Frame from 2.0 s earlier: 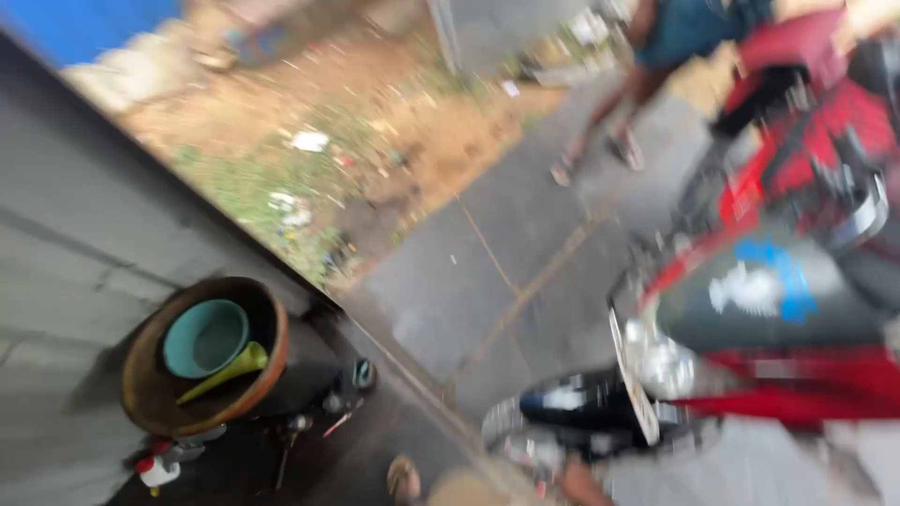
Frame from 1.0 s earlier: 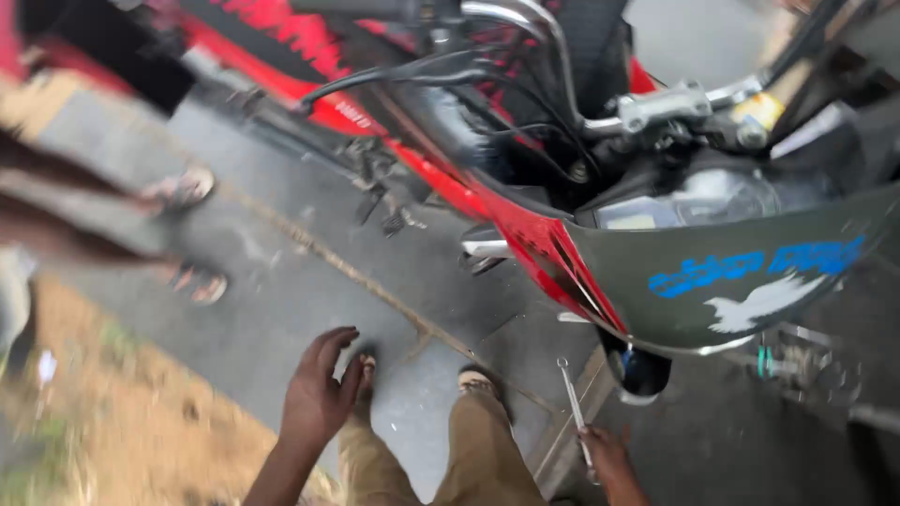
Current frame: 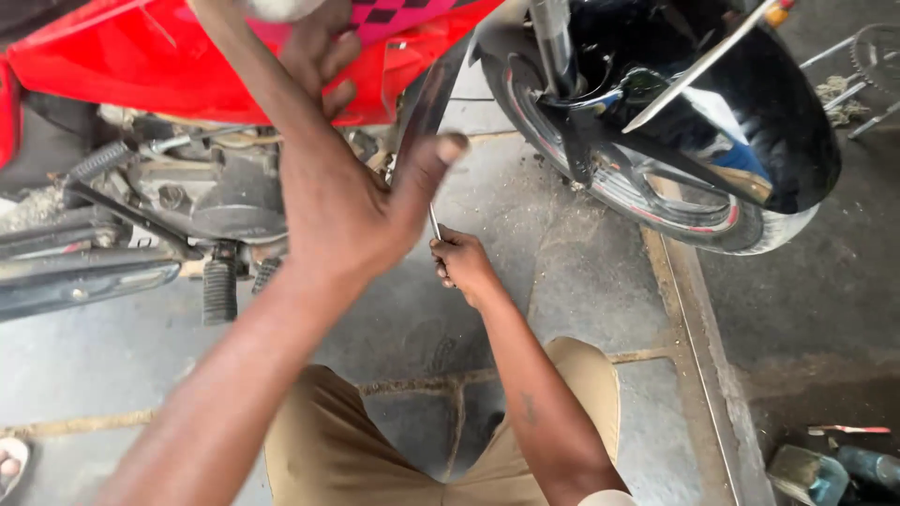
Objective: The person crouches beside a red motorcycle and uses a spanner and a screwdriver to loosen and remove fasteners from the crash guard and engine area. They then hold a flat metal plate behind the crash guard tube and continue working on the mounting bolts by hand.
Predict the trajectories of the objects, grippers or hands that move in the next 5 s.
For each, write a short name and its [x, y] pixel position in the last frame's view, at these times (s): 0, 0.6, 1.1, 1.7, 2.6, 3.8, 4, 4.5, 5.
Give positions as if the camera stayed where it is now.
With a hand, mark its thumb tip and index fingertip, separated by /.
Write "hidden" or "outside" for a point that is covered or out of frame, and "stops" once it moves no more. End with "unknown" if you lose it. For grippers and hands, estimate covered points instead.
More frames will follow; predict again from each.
silver ring spanner: [437, 236] [435, 262] [438, 254] [435, 237] [466, 240] [449, 229] [443, 238] [445, 247] [447, 257]
left hand: [421, 113]/[269, 11] [430, 156]/[426, 106] [440, 152]/[418, 114] [441, 145]/[415, 106] [434, 150]/[407, 103] [430, 154]/[400, 111] [427, 151]/[395, 108] [423, 164]/[398, 114] [414, 239]/[366, 168]
right hand: [436, 241]/[429, 240] [427, 254]/[418, 254] [432, 257]/[438, 230] [437, 254]/[444, 229] [438, 243]/[442, 248] [445, 256]/[443, 227] [449, 247]/[439, 226] [421, 246]/[422, 224] [425, 225]/[414, 223]

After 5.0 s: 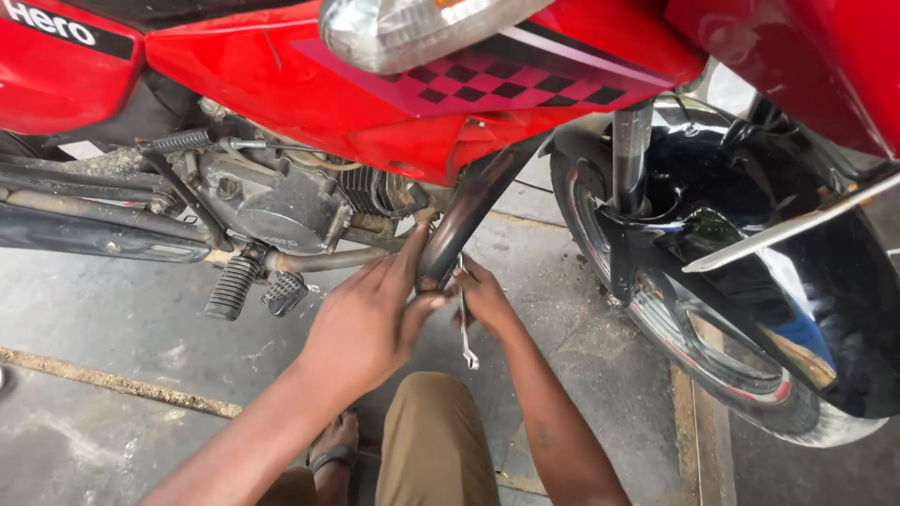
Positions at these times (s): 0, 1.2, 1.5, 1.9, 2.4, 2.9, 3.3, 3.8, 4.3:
silver ring spanner: [464, 312] [457, 321] [492, 283] [454, 317] [467, 309] [470, 314] [459, 321] [451, 315] [452, 325]
left hand: [441, 299]/[418, 217] [410, 314]/[409, 282] stops
right hand: [454, 275]/[443, 268] [456, 277]/[457, 260] [464, 251]/[458, 262] [454, 277]/[456, 254] [451, 273]/[450, 275] [457, 262]/[454, 271] [459, 273]/[455, 272] [449, 277]/[449, 274] [456, 274]/[451, 278]

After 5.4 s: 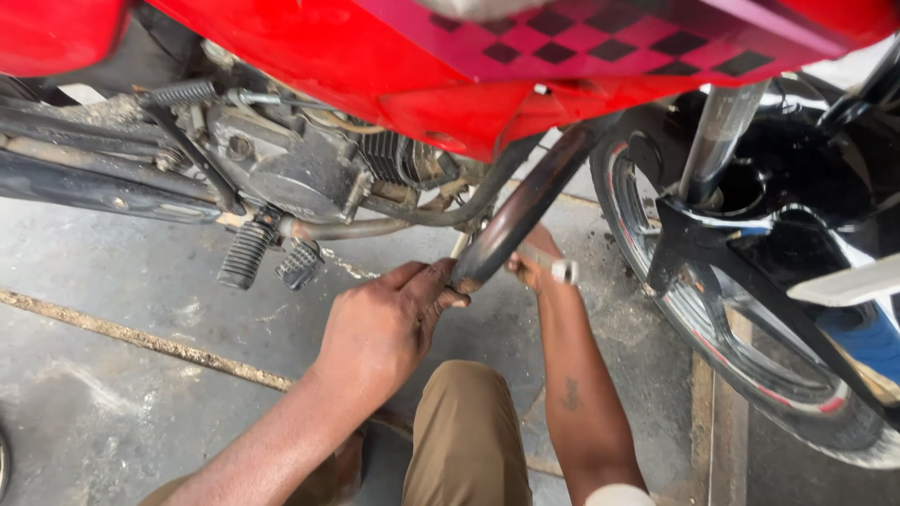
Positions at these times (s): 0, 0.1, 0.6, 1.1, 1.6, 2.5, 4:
silver ring spanner: [532, 253] [514, 278] [488, 309] [491, 302] [476, 293] [512, 269] [476, 296]
right hand: [503, 222]/[496, 230] [498, 226]/[495, 230] [486, 254]/[484, 247] [492, 255]/[487, 249] [474, 256]/[479, 251] [491, 234]/[491, 231] [481, 254]/[487, 240]

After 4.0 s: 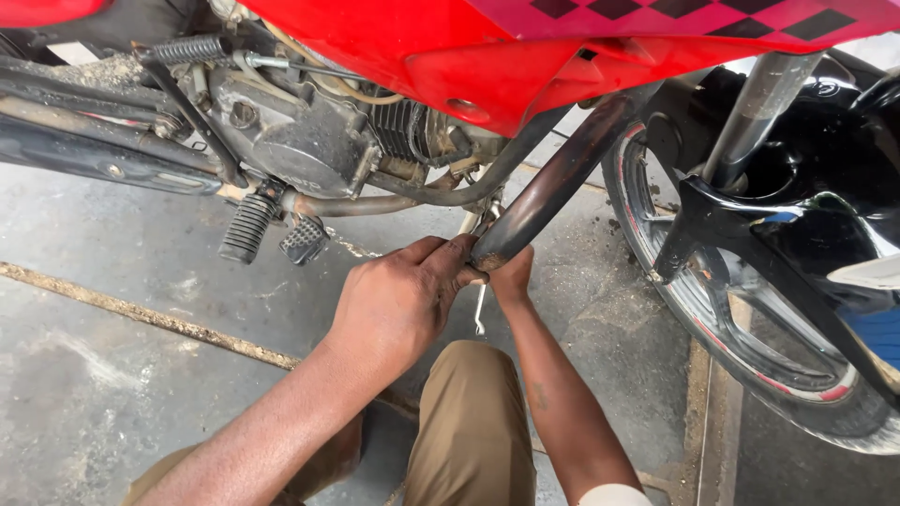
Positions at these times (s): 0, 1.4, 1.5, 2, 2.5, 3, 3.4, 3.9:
silver ring spanner: [485, 278] [524, 251] [488, 280] [494, 279] [531, 253] [540, 237] [489, 281] [495, 283]
right hand: [491, 236]/[498, 221] [502, 210]/[497, 219] [490, 228]/[484, 233] [488, 236]/[491, 228] [505, 216]/[499, 222] [509, 222]/[505, 211] [486, 236]/[502, 211] [488, 238]/[489, 230]

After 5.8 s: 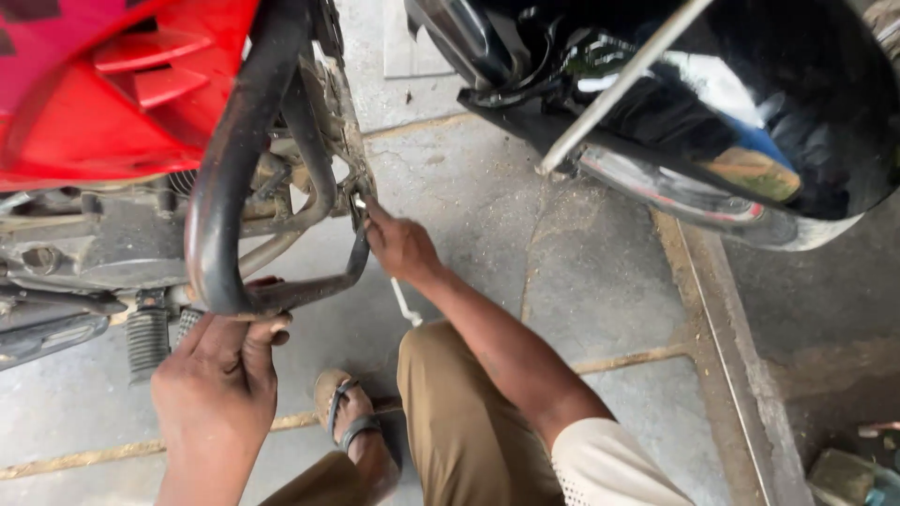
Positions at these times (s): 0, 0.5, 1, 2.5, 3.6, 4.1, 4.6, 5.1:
silver ring spanner: [390, 267] [387, 264] [383, 259] [377, 260] [396, 237] [390, 215] [384, 257] [394, 237]
right hand: [373, 218]/[369, 189] [373, 223]/[373, 203] [367, 216]/[362, 218] [364, 213]/[355, 191] [367, 212]/[363, 210] [366, 195]/[363, 182] [368, 221]/[367, 216] [364, 209]/[365, 218]

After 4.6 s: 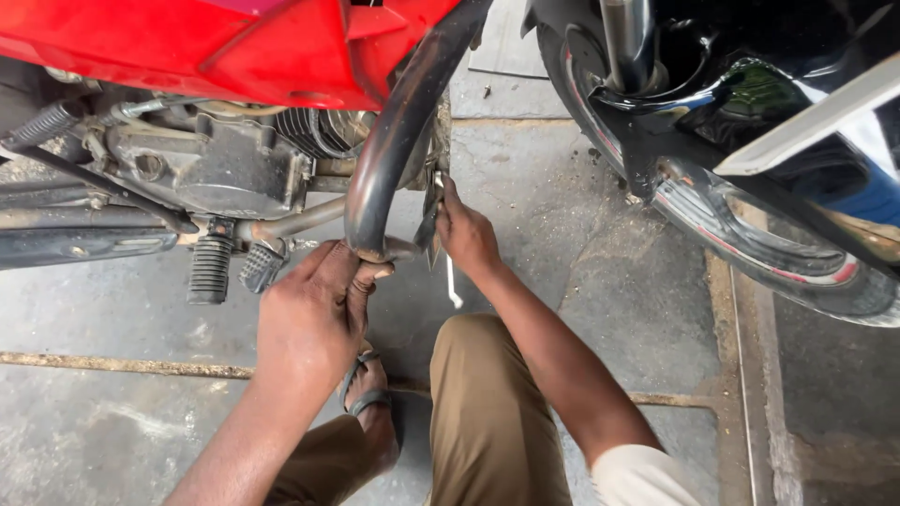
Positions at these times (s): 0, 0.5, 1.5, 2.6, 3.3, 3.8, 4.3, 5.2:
silver ring spanner: [447, 243] [462, 227] [456, 248] [447, 236] [466, 232] [464, 245] [450, 257] [479, 230]
left hand: [372, 268]/[373, 256] [370, 270]/[369, 254] [368, 273]/[370, 257] [369, 273]/[373, 257] [379, 277]/[370, 240] [379, 268]/[340, 229] [378, 278]/[344, 230] [375, 269]/[331, 224]
right hand: [441, 206]/[441, 202] [442, 193]/[438, 203] [451, 191]/[453, 170] [446, 206]/[450, 183] [446, 197]/[439, 201] [451, 190]/[447, 170] [441, 205]/[436, 199] [453, 194]/[451, 205]

